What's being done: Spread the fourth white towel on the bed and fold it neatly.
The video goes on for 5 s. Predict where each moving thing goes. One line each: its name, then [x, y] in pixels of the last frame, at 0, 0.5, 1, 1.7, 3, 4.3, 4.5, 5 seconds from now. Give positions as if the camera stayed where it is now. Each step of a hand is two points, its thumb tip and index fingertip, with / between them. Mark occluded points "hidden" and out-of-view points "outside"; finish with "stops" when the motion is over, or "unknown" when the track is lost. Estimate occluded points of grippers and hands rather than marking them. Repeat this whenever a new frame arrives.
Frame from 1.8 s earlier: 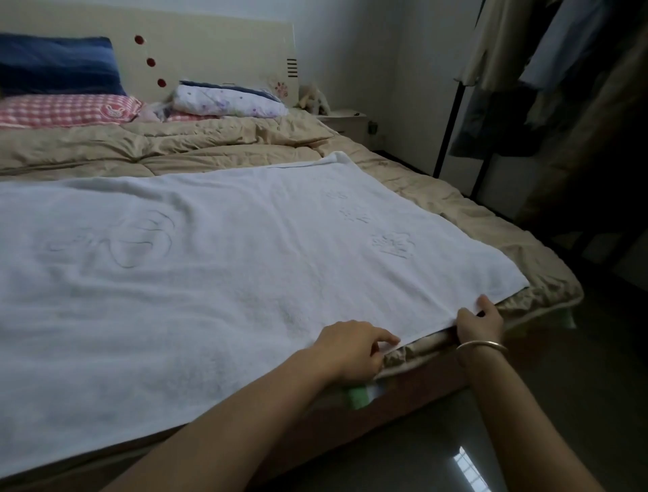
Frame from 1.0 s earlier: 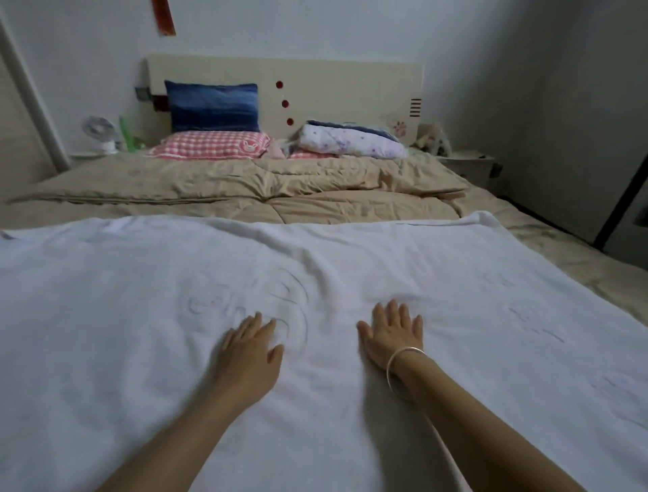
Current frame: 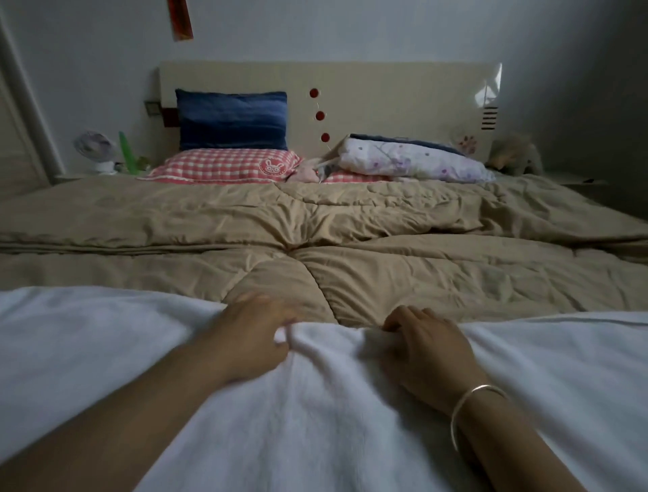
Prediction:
white towel: [319, 406] [313, 426] [314, 398] [332, 382] [362, 388] outside outside hidden
left hand: [290, 333]/[307, 314] [281, 335]/[279, 327] [275, 300]/[263, 306] [288, 326]/[277, 285] [289, 324]/[275, 291] unknown
right hand: [383, 342]/[384, 331] [406, 344]/[388, 325] [413, 328]/[411, 330] [408, 293]/[415, 289] [434, 312]/[432, 290] [148, 381]/[200, 364] outside unknown

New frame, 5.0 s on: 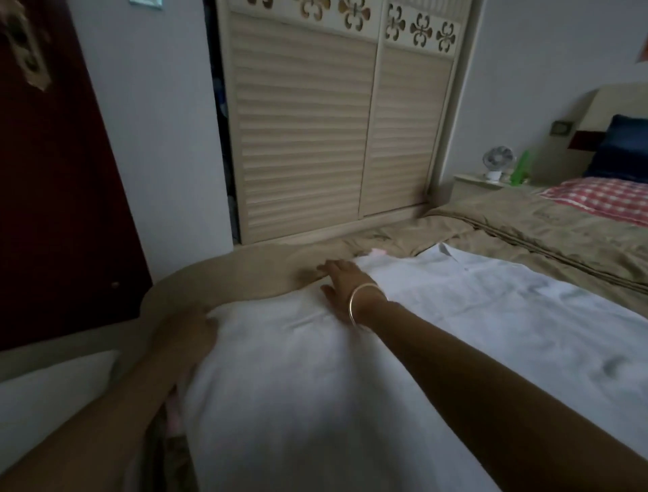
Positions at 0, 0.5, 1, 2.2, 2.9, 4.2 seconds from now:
white towel: [435, 350] [367, 355] outside hidden hidden hidden
left hand: [209, 317]/[206, 318] [215, 311]/[202, 290] outside unknown
right hand: [324, 283]/[319, 263] [317, 284]/[310, 274] [579, 389]/[573, 379] unknown

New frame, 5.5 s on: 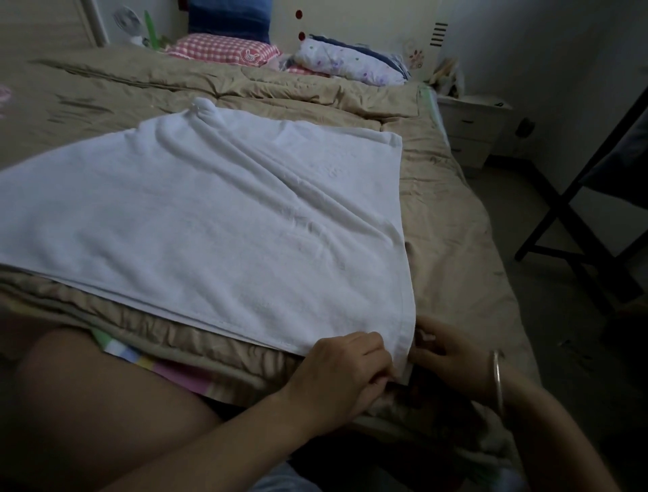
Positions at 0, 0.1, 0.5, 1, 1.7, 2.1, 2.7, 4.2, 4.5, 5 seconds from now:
white towel: [238, 223] [238, 224] [238, 196] [178, 174] [184, 172] [235, 176] [249, 167] [297, 152] [308, 159] [309, 164]
left hand: [386, 375]/[382, 375] [382, 379]/[378, 373] [166, 244]/[179, 250] outside [110, 187]/[118, 163] [236, 169]/[240, 157] [247, 155]/[252, 153] [323, 131]/[326, 138] [327, 140]/[330, 142] [325, 138]/[319, 134]
right hand: [402, 348]/[389, 319] [415, 303]/[414, 282] [231, 238]/[245, 215] outside/[8, 194] [128, 190]/[140, 176] [304, 162]/[305, 161] [349, 135]/[355, 145] [382, 136]/[378, 152] [382, 124]/[379, 136] [385, 133]/[383, 135]

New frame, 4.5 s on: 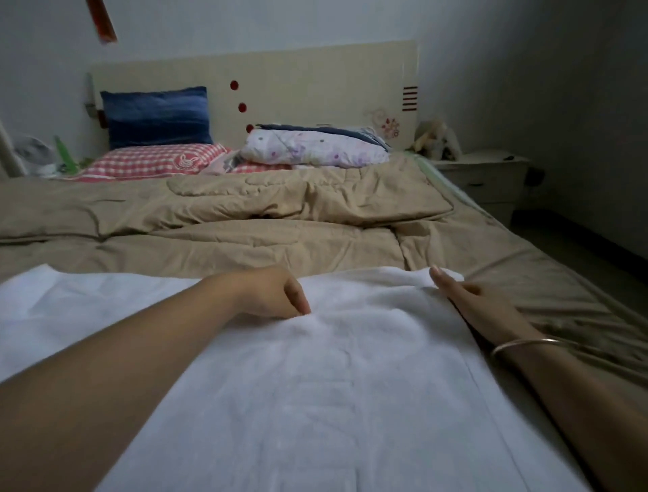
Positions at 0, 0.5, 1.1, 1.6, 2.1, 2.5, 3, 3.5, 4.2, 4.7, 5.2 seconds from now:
white towel: [263, 391] [270, 393] [291, 389] [269, 365] [279, 393] outside hidden hidden outside [42, 446] [137, 367]
left hand: [303, 314]/[311, 317] [298, 304]/[283, 304] [299, 273]/[307, 271] [418, 311]/[415, 283] [464, 364]/[434, 315] outside/[520, 432] unknown
right hand: [431, 267]/[428, 294] [433, 275]/[427, 278] [444, 278]/[450, 283] [445, 281]/[452, 280] [542, 429]/[534, 411] [546, 443]/[553, 448] outside outside outside/[150, 443] outside [108, 290]/[130, 268]

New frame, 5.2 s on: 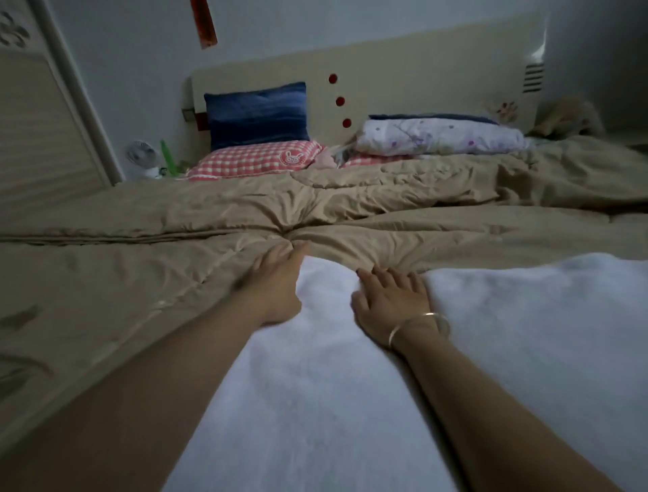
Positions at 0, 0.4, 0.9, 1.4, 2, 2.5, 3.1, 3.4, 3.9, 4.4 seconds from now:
white towel: [405, 380] [422, 392] [415, 389] [396, 396] outside hidden hidden hidden hidden hidden
left hand: [295, 290]/[302, 239] [317, 264]/[315, 254] [259, 240]/[261, 243] [278, 259]/[276, 259] [167, 480]/outside unknown
right hand: [356, 288]/[360, 263] [354, 287]/[359, 264] [357, 256]/[356, 238] [414, 284]/[416, 263] [469, 358]/[461, 348] unknown

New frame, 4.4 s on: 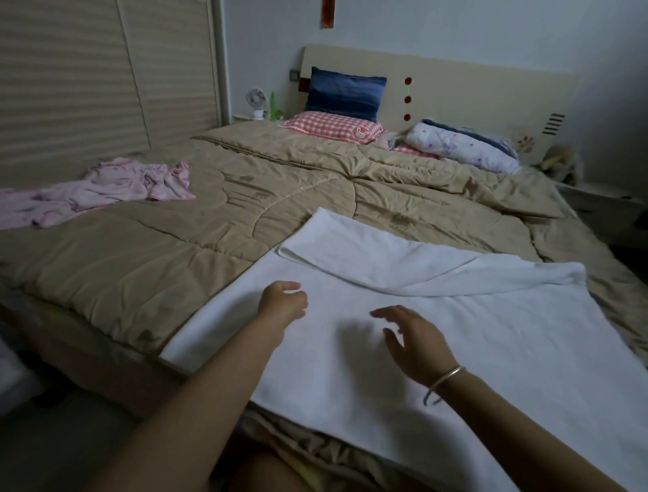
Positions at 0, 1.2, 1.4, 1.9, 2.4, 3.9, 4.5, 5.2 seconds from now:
white towel: [415, 330] [397, 319] [383, 321] [405, 323] [417, 330] [427, 342] [432, 349] [448, 374]
left hand: [304, 294]/[302, 287] [386, 280]/[388, 265] [449, 295]/[450, 279] [459, 317]/[467, 313] [475, 365]/[488, 355] [454, 346]/[467, 340] [479, 383]/[470, 342] [293, 410]/[309, 385]
right hand: [386, 330]/[371, 314] [449, 287]/[456, 298] [498, 299]/[485, 288] [528, 329]/[541, 340] [583, 333]/[625, 332] [627, 369]/[640, 371] [501, 348]/[512, 330] [394, 448]/[375, 392]

